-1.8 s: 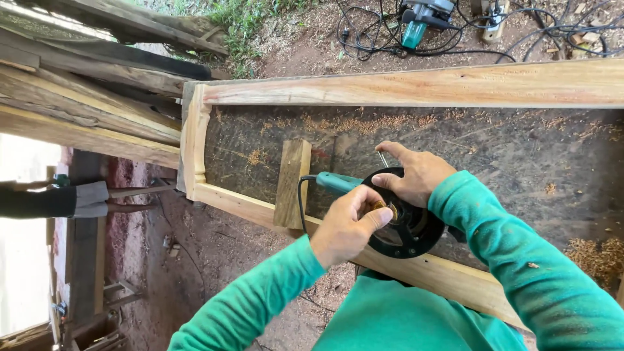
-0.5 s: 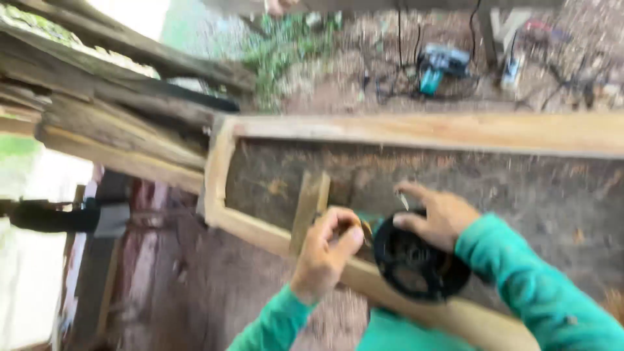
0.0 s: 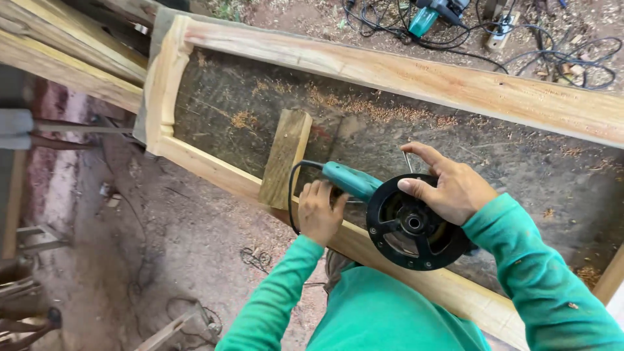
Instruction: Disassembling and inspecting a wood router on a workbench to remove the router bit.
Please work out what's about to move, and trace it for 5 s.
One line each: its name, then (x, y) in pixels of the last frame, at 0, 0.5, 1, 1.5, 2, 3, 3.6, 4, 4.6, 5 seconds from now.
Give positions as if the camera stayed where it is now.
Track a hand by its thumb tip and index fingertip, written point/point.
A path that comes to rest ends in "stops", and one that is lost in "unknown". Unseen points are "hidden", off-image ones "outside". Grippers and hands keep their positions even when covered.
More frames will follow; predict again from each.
yellow router bit: (351, 178) (340, 161) stops
black collet nut: hidden hidden hidden hidden hidden hidden hidden hidden (354, 203) (383, 216)
silver collet sleeve: hidden hidden hidden hidden hidden hidden hidden (381, 189) (410, 190) (429, 163)
left hand: (348, 192)/(335, 189) (383, 239)/(376, 215) (437, 232)/(408, 210) (424, 239)/(422, 215) (424, 229)/(414, 206) (415, 220)/(419, 207) (347, 188)/(349, 184) (373, 181)/(379, 190) (356, 203)/(366, 191) (395, 221)/(393, 203)
right hand: (406, 185)/(406, 151) (407, 184)/(406, 151) (404, 186)/(405, 150) (404, 185)/(404, 150) (403, 184)/(406, 149) (407, 185)/(408, 152) (405, 185)/(407, 150) (395, 204)/(393, 148) (407, 200)/(407, 185) (422, 174)/(426, 157)

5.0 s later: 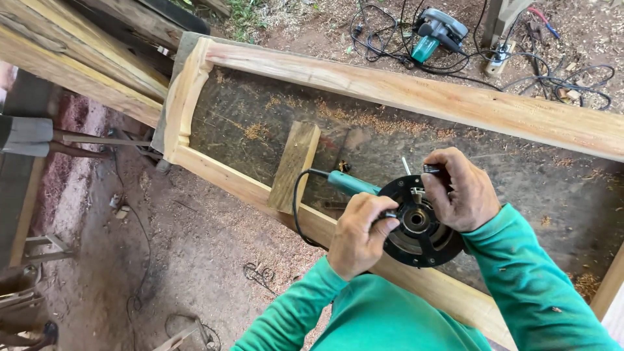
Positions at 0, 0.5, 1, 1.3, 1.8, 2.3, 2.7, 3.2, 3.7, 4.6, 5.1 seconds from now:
yellow router bit: (343, 166) (343, 166) (343, 166) (343, 166) (343, 166) (343, 166) (357, 188) (382, 226) (418, 283) (408, 232) (419, 238)
black collet nut: (388, 214) (419, 220) (373, 213) hidden hidden hidden hidden hidden hidden hidden hidden
left hand: (399, 219)/(398, 203) (428, 227)/(424, 210) (375, 218)/(373, 205) (328, 224)/(337, 221) (356, 206)/(347, 189) (358, 194)/(353, 177) (351, 200)/(340, 185) (348, 224)/(353, 220) (406, 301)/(411, 288) (410, 247)/(408, 214) (419, 252)/(421, 219)
right hand: (425, 179)/(428, 163) (422, 176)/(425, 162) (424, 180)/(428, 168) (433, 190)/(434, 174) (468, 174)/(453, 170) (457, 174)/(455, 167) (449, 172)/(446, 167) (460, 179)/(459, 177) (421, 298)/(416, 282) (465, 262)/(479, 240) (465, 263)/(479, 241)

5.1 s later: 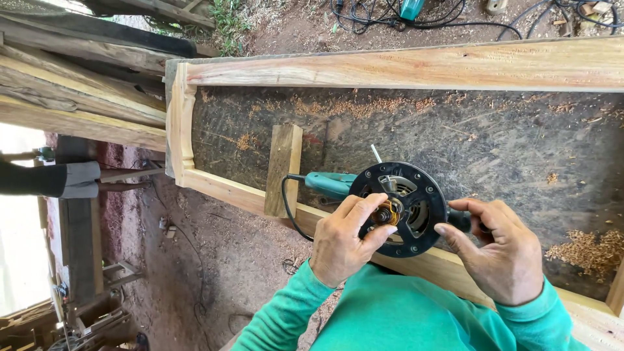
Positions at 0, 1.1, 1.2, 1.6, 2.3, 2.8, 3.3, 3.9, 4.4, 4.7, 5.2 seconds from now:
yellow router bit: (387, 214) (357, 194) (358, 196) (360, 197) (356, 237) (371, 221) (364, 220) (352, 221) (361, 237) (369, 234) (357, 228)
black collet nut: hidden (361, 224) (364, 225) (367, 229) (393, 232) (400, 229) (391, 232) (399, 216) (392, 224) (402, 228) (438, 205)
silver collet sleeve: hidden hidden hidden hidden hidden hidden (373, 224) hidden hidden hidden (427, 202)
left hand: (390, 228)/(384, 194) (347, 201)/(364, 193) (353, 204)/(365, 192) (353, 205)/(365, 190) (368, 250)/(352, 215) (376, 239)/(374, 209) (356, 225)/(378, 217) (356, 236)/(350, 203) (378, 253)/(358, 216) (383, 253)/(365, 214) (364, 245)/(350, 208)
right hand: (445, 229)/(455, 204) (368, 239)/(365, 210) (367, 239)/(370, 211) (371, 235)/(371, 218) (390, 234)/(386, 215) (381, 236)/(384, 214) (378, 244)/(378, 213) (404, 234)/(397, 206) (395, 236)/(394, 215) (389, 242)/(390, 219) (455, 202)/(428, 184)

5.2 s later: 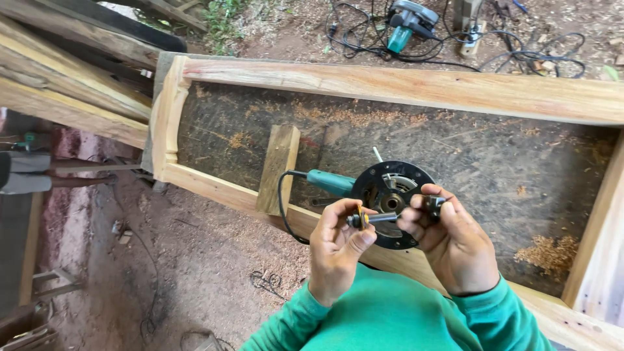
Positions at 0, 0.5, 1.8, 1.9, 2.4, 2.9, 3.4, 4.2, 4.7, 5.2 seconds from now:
yellow router bit: (367, 218) (402, 240) (388, 228) (388, 229) (387, 248) (387, 254) (382, 251) (380, 250) (386, 248) (385, 249)
black collet nut: (436, 206) (438, 206) (445, 227) (444, 235) (438, 250) (433, 265) (438, 259) (441, 270) (446, 267) (461, 271)
silver collet sleeve: (426, 203) (430, 219) (429, 228) (429, 229) (425, 247) (424, 253) (422, 249) (430, 255) (433, 256) (445, 256)
left hand: (372, 235)/(359, 202) (416, 257)/(399, 221) (386, 242)/(383, 214) (385, 244)/(383, 216) (392, 268)/(383, 240) (398, 275)/(385, 242) (395, 269)/(380, 238) (385, 270)/(378, 236) (390, 266)/(381, 232) (392, 260)/(384, 236)
right hand: (451, 203)/(427, 187) (454, 206)/(434, 193) (459, 215)/(433, 205) (449, 221)/(427, 223) (436, 241)/(420, 240) (434, 248)/(419, 246) (427, 265)/(418, 242) (420, 270)/(424, 246) (425, 266)/(430, 249) (457, 266)/(462, 258)

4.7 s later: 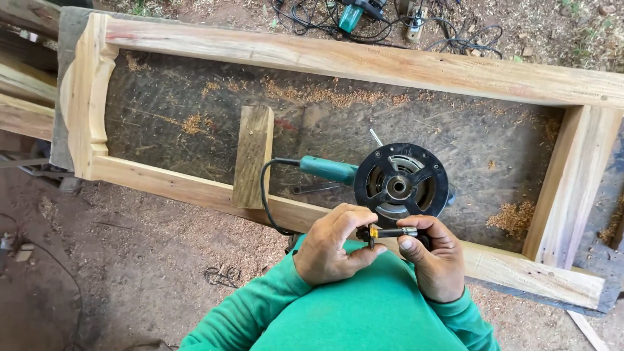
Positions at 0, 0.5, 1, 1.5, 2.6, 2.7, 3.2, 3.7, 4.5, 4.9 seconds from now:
yellow router bit: (376, 233) (375, 234) (380, 234) (392, 239) (378, 239) (378, 239) (379, 243) (382, 240) (384, 249) (375, 222)
black collet nut: (422, 241) (438, 243) (454, 246) hidden (438, 253) (439, 254) (438, 254) (436, 253) (442, 256) (446, 258)
silver collet sleeve: (409, 231) (422, 231) (435, 231) (421, 234) (412, 247) (415, 249) (415, 250) (416, 244) (439, 240) (451, 238)
left hand: (380, 250)/(372, 218) (381, 244)/(374, 221) (386, 252)/(379, 222) (397, 252)/(394, 222) (380, 256)/(378, 232) (380, 257)/(378, 234) (382, 262)/(381, 237) (385, 255)/(379, 233) (386, 264)/(386, 236) (381, 238)/(374, 209)
right hand: (403, 243)/(404, 225) (431, 238)/(438, 230) (423, 237)/(433, 221) (421, 240)/(416, 223) (410, 261)/(406, 241) (413, 262)/(408, 243) (413, 261)/(409, 246) (412, 266)/(413, 227) (418, 260)/(410, 269) (459, 235)/(440, 236)

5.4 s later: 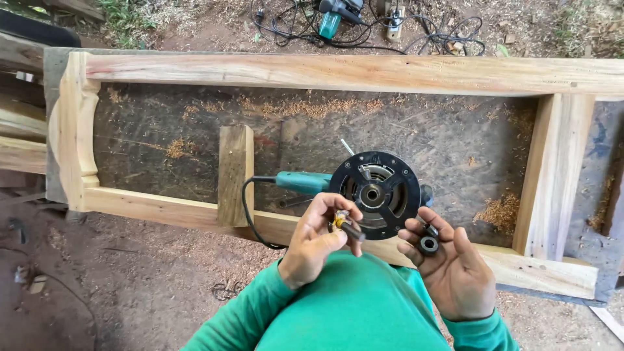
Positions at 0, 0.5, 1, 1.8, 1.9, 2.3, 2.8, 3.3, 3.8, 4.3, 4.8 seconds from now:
yellow router bit: (343, 223) (376, 253) hidden hidden hidden hidden hidden hidden hidden hidden hidden
black collet nut: (428, 245) (420, 240) (405, 239) (398, 243) (397, 243) (396, 241) (390, 242) (393, 238) (399, 245) stops
silver collet sleeve: (430, 229) (421, 225) (411, 224) (415, 223) (413, 224) (408, 228) (398, 237) (413, 233) (412, 232) (410, 233) (407, 230)
left hand: (340, 239)/(349, 206) (395, 245)/(387, 254) (408, 257)/(401, 233) (401, 256)/(393, 238) (401, 255)/(391, 238) (401, 254)/(392, 236) (393, 250)/(387, 236) (392, 248)/(386, 229) (400, 252)/(398, 231) (401, 250)/(403, 235) (400, 251)/(397, 232)
right hand: (464, 228)/(423, 210) (449, 226)/(414, 204) (424, 226)/(403, 208) (425, 230)/(418, 216) (421, 233)/(422, 204) (410, 239)/(407, 219) (403, 240)/(401, 238) (414, 246)/(432, 222) (414, 244)/(417, 224) (416, 235)/(399, 229) (418, 235)/(407, 223)

